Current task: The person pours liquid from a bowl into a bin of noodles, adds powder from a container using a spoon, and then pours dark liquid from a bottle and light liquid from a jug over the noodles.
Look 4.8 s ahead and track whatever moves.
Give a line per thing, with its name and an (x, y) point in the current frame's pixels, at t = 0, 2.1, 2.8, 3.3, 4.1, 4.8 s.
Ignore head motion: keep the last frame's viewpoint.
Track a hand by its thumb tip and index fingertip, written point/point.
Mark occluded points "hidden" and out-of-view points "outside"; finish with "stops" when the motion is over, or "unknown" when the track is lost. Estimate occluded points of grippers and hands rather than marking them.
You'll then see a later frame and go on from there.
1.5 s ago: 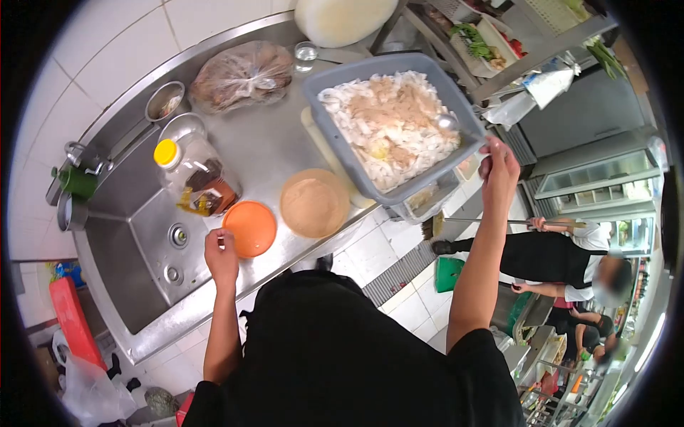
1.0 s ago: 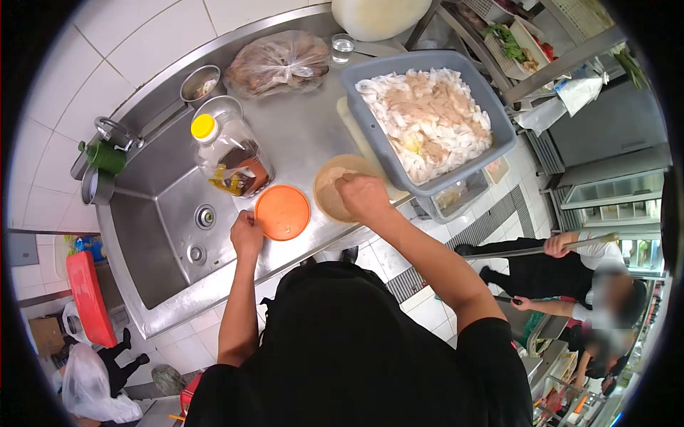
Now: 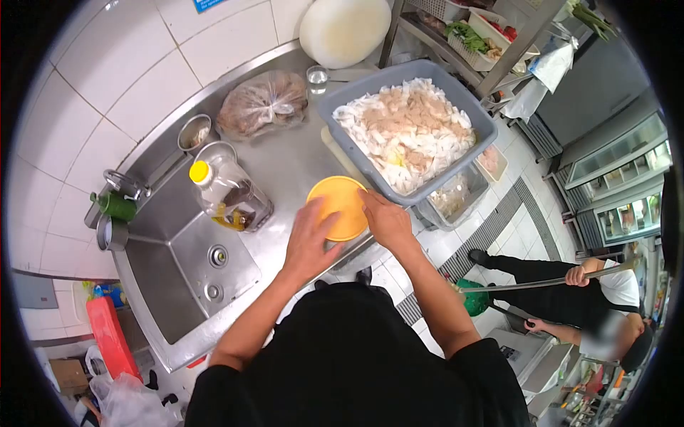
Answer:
clear plastic jug partly filled with amber liquid: (232, 199) (232, 199) (256, 227) (272, 227) (244, 233) (293, 157)
yellow bottle cap: (200, 171) (200, 171) (244, 191) (289, 186) (428, 272) hidden
left hand: (341, 243)/(339, 214) outside (214, 215)/(227, 226) (242, 200)/(241, 221) (214, 200)/(218, 223) (311, 104)/(285, 127)
right hand: (367, 209)/(363, 192) (438, 148)/(439, 152) (236, 183)/(249, 171) (296, 191)/(294, 177) (426, 261)/(421, 269) (432, 364)/(424, 358)

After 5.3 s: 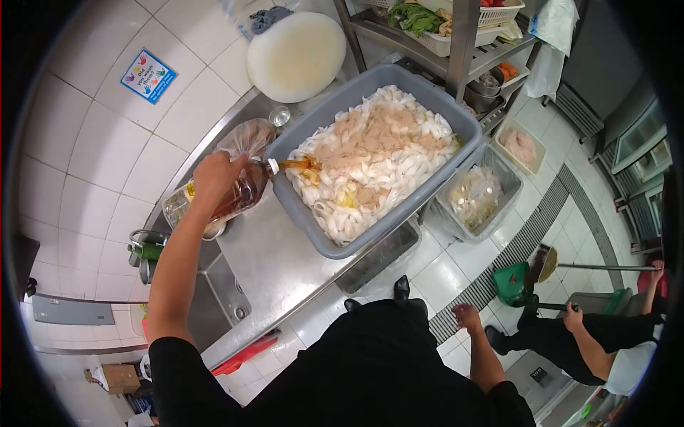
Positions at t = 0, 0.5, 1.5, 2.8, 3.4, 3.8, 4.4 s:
clear plastic jug partly filled with amber liquid: (222, 195) (264, 173) (346, 99) (258, 181) (275, 109) (330, 68) (332, 99)
left hand: (245, 155)/(227, 169) (301, 137)/(276, 145) (394, 79)/(369, 75) (315, 172)/(287, 169) (331, 103)/(315, 97) (393, 77)/(378, 67) (407, 141)/(388, 127)
right hand: (454, 309)/(454, 311) (452, 312)/(452, 312) (461, 315)/(462, 316) (453, 303)/(453, 304) (455, 303)/(455, 304) (456, 306)/(456, 307) (462, 296)/(456, 298)

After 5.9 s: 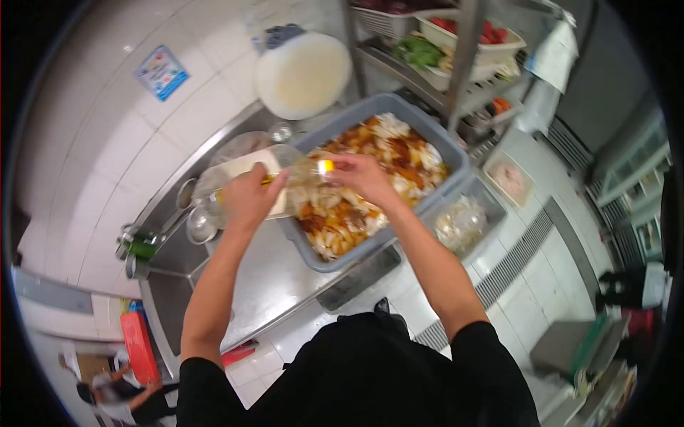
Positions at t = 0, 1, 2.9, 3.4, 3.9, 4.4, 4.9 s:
clear plastic jug partly filled with amber liquid: (262, 184) (432, 245) hidden hidden hidden hidden hidden
yellow bottle cap: (327, 167) (493, 311) hidden hidden hidden hidden hidden
full plastic bottle of dark liquid: hidden hidden hidden hidden hidden (225, 261) (241, 282)
left hand: (284, 173)/(262, 183) (259, 242)/(256, 228) unknown
right hand: (326, 169)/(324, 162) (487, 310)/(491, 294) unknown

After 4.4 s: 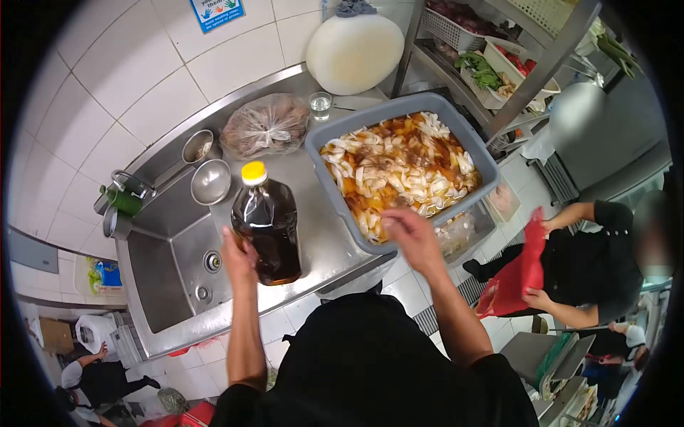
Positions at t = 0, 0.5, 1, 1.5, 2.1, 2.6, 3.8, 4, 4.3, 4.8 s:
full plastic bottle of dark liquid: (267, 230) (273, 257) (278, 246) (278, 243) (279, 239) (276, 244) (284, 248) (281, 249) (282, 246) (282, 242)
yellow bottle cap: (253, 171) hidden hidden hidden (248, 223) (257, 221) hidden hidden hidden (266, 216)
left hand: (221, 229)/(242, 245) (245, 261)/(265, 259) (241, 239)/(257, 250) (244, 236)/(260, 253) (244, 234)/(259, 249) (257, 226)/(249, 212) (274, 210)/(263, 206) (270, 206)/(259, 207) (264, 202)/(249, 206) (258, 207)/(244, 210)
right hand: (390, 221)/(387, 213) (245, 245)/(258, 230) (249, 226)/(255, 214) (246, 226)/(253, 212) (255, 225)/(256, 212) (281, 244)/(270, 205) (265, 243)/(271, 206) (265, 243)/(272, 205) stops

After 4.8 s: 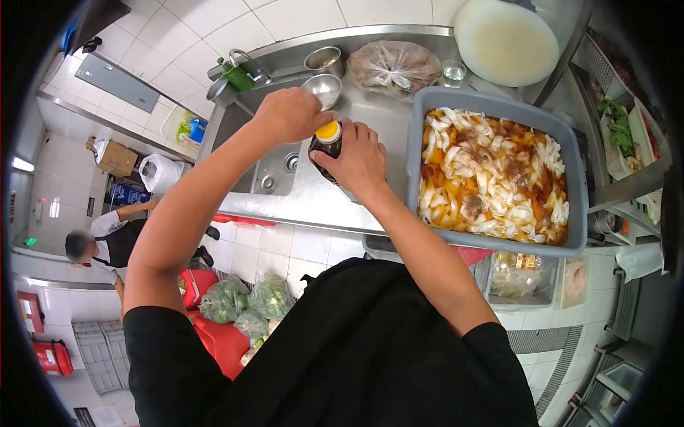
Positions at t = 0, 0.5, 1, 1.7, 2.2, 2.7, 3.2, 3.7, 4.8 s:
full plastic bottle of dark liquid: (333, 162) (332, 161) (319, 157) (319, 169) (312, 162) (327, 163) (336, 161) stops
yellow bottle cap: (327, 130) (323, 109) (324, 200) (328, 204) stops
white plastic pull-ring bottle seal: hidden (328, 133) (322, 131) (308, 130) hidden hidden hidden hidden (323, 116)
left hand: (325, 119)/(313, 117) (317, 118)/(315, 101) (320, 199)/(314, 189) (336, 137)/(329, 118) (339, 128)/(333, 119) (345, 126)/(338, 119) (345, 123)/(342, 118) (348, 129)/(343, 117) (332, 109)/(339, 117)
right hand: (319, 157)/(347, 124) (317, 156)/(345, 122) (320, 151)/(331, 119) (306, 136)/(317, 144) (309, 122)/(330, 136) (306, 119)/(325, 121) (297, 114)/(327, 113) (301, 123)/(318, 116) (302, 116)/(324, 109)

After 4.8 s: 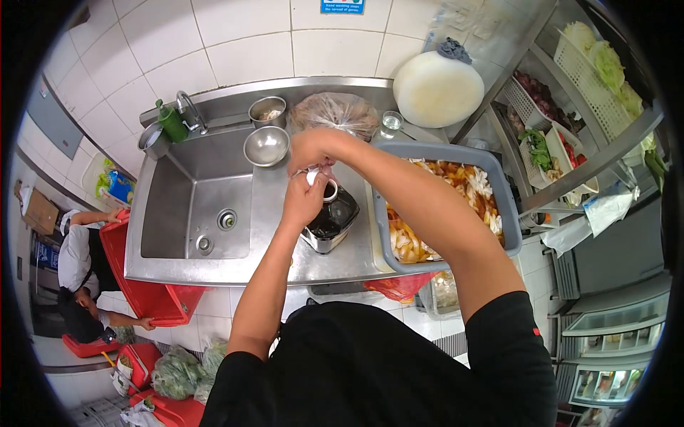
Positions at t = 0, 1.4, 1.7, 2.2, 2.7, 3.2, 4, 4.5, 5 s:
white plastic pull-ring bottle seal: (314, 177) (322, 173) (327, 172) (333, 177) (332, 181) (339, 182) (342, 179) (338, 172) (338, 175)
left hand: (326, 171)/(327, 177) (342, 189)/(330, 162) (337, 188)/(326, 159) (337, 192)/(329, 160) (336, 194)/(331, 167) (336, 192)/(333, 172) (335, 193)/(333, 179) (334, 187)/(327, 177) (336, 189)/(327, 179)
right hand: (293, 177)/(313, 169) (326, 154)/(328, 160) (335, 158)/(335, 163) (345, 173)/(347, 183) (343, 184)/(342, 196) (351, 179)/(347, 183) (346, 162)/(346, 165) (323, 154)/(332, 156) (331, 175)/(340, 174)

